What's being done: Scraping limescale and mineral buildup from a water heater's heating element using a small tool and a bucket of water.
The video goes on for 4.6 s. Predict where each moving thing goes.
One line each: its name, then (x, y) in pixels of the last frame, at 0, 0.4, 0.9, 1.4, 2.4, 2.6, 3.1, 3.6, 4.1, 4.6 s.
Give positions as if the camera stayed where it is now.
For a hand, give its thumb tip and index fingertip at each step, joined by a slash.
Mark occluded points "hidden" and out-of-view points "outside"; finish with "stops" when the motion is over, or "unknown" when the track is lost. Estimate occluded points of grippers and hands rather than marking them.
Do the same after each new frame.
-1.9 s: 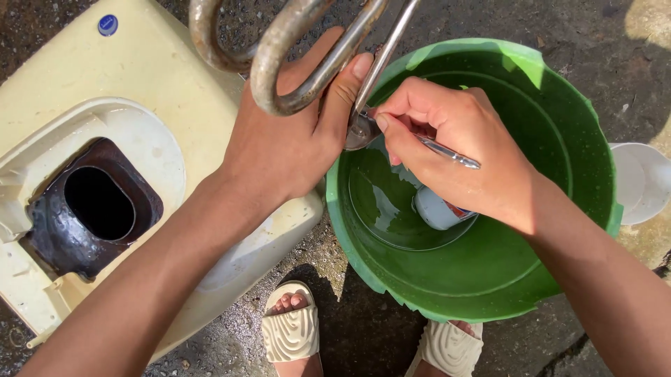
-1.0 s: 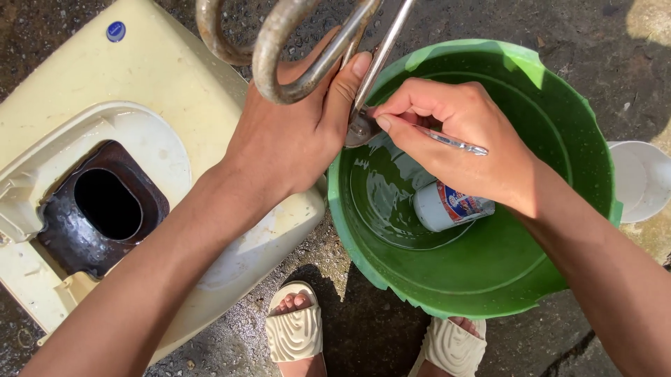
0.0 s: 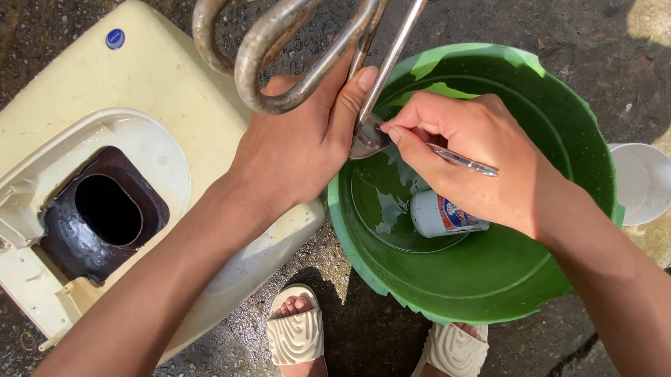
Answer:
looped metal heating element: (327, 58) (323, 60) (339, 53) (347, 54) (341, 51) (329, 43) (342, 51) (339, 49) (364, 49) (441, 131)
thin metal scraping tool: (437, 150) (445, 141) (437, 142) (423, 150) (416, 147) (425, 149) (426, 150) (422, 152) (446, 132) hidden
left hand: (362, 76)/(366, 60) (359, 65)/(360, 75) (363, 62)/(358, 68) (363, 66)/(355, 77) (361, 61)/(360, 72) (355, 61)/(360, 59) (361, 62)/(361, 72) (360, 60)/(360, 64) (368, 90)/(384, 54) (410, 157)/(460, 124)
right hand: (395, 139)/(399, 150) (405, 132)/(397, 124) (392, 129)/(393, 131) (384, 136)/(388, 144) (375, 130)/(384, 139) (382, 136)/(386, 140) (386, 142)/(387, 139) (391, 148)/(395, 154) (423, 142)/(434, 147) (462, 164)/(473, 172)

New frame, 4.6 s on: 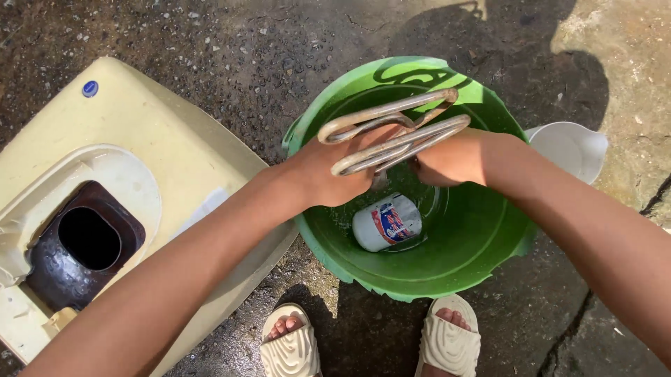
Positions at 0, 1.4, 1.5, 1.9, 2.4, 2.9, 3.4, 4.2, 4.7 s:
looped metal heating element: (393, 138) (382, 87) (420, 101) (319, 77) (249, 52) (302, 68) (276, 73) (276, 79) (267, 77)
thin metal scraping tool: hidden (428, 163) (430, 168) (442, 167) (357, 130) (353, 152) (347, 158) stops
left hand: (370, 164)/(408, 130) (324, 122)/(344, 97) (352, 128)/(359, 116) (309, 109)/(299, 128) (272, 76)/(283, 85) (294, 110)/(297, 76) (288, 85)/(295, 101) (290, 93)/(293, 73) (288, 95)/(297, 108)
right hand: (431, 167)/(444, 174) (415, 170)/(391, 149) (421, 178)/(403, 161) (413, 173)/(392, 156) (338, 144)/(319, 126) (325, 155)/(324, 150) stops

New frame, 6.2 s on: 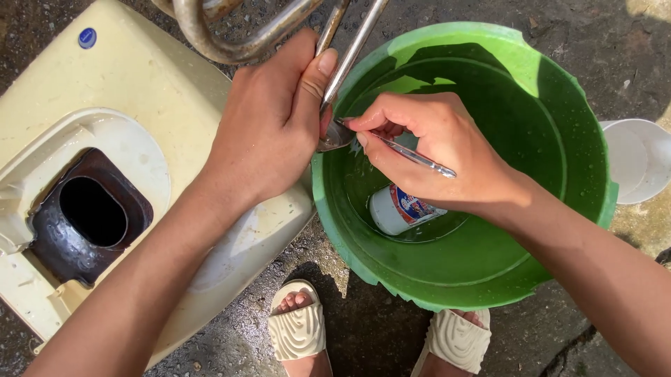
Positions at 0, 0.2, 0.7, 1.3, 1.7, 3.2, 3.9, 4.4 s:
looped metal heating element: (288, 29) (296, 27) (295, 26) (289, 22) (295, 23) (354, 111) (476, 196) (490, 230)
thin metal scraping tool: (401, 150) (395, 141) (394, 138) (400, 147) (393, 144) (462, 129) (504, 122) (454, 165)
left hand: (324, 59)/(315, 93) (327, 57)/(318, 91) (324, 58)/(318, 91) (323, 54)/(319, 90) (327, 56)/(321, 89) (343, 88)/(350, 85) (416, 204)/(437, 196) (448, 185)/(434, 123)
right hand: (367, 147)/(358, 134) (357, 138)/(354, 133) (356, 136)/(353, 131) (367, 145)/(356, 134) (359, 139)/(356, 133) (415, 113)/(393, 110) (461, 101)/(456, 100) (440, 172)/(447, 173)

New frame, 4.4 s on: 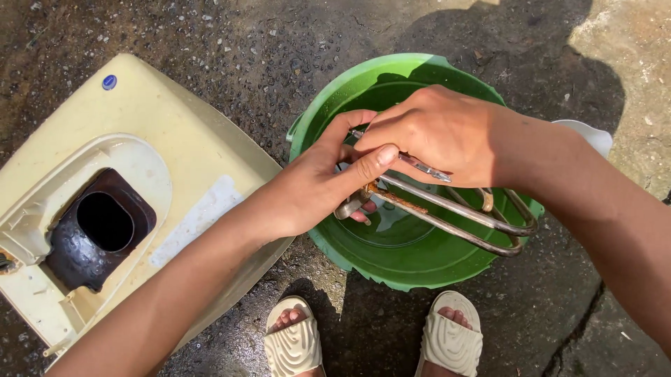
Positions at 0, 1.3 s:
looped metal heating element: (435, 204) (277, 99)
thin metal scraping tool: (404, 157) (348, 120)
left hand: (385, 160)/(383, 125) (122, 56)/(284, 45)
right hand: (395, 165)/(398, 163) (330, 129)/(333, 111)

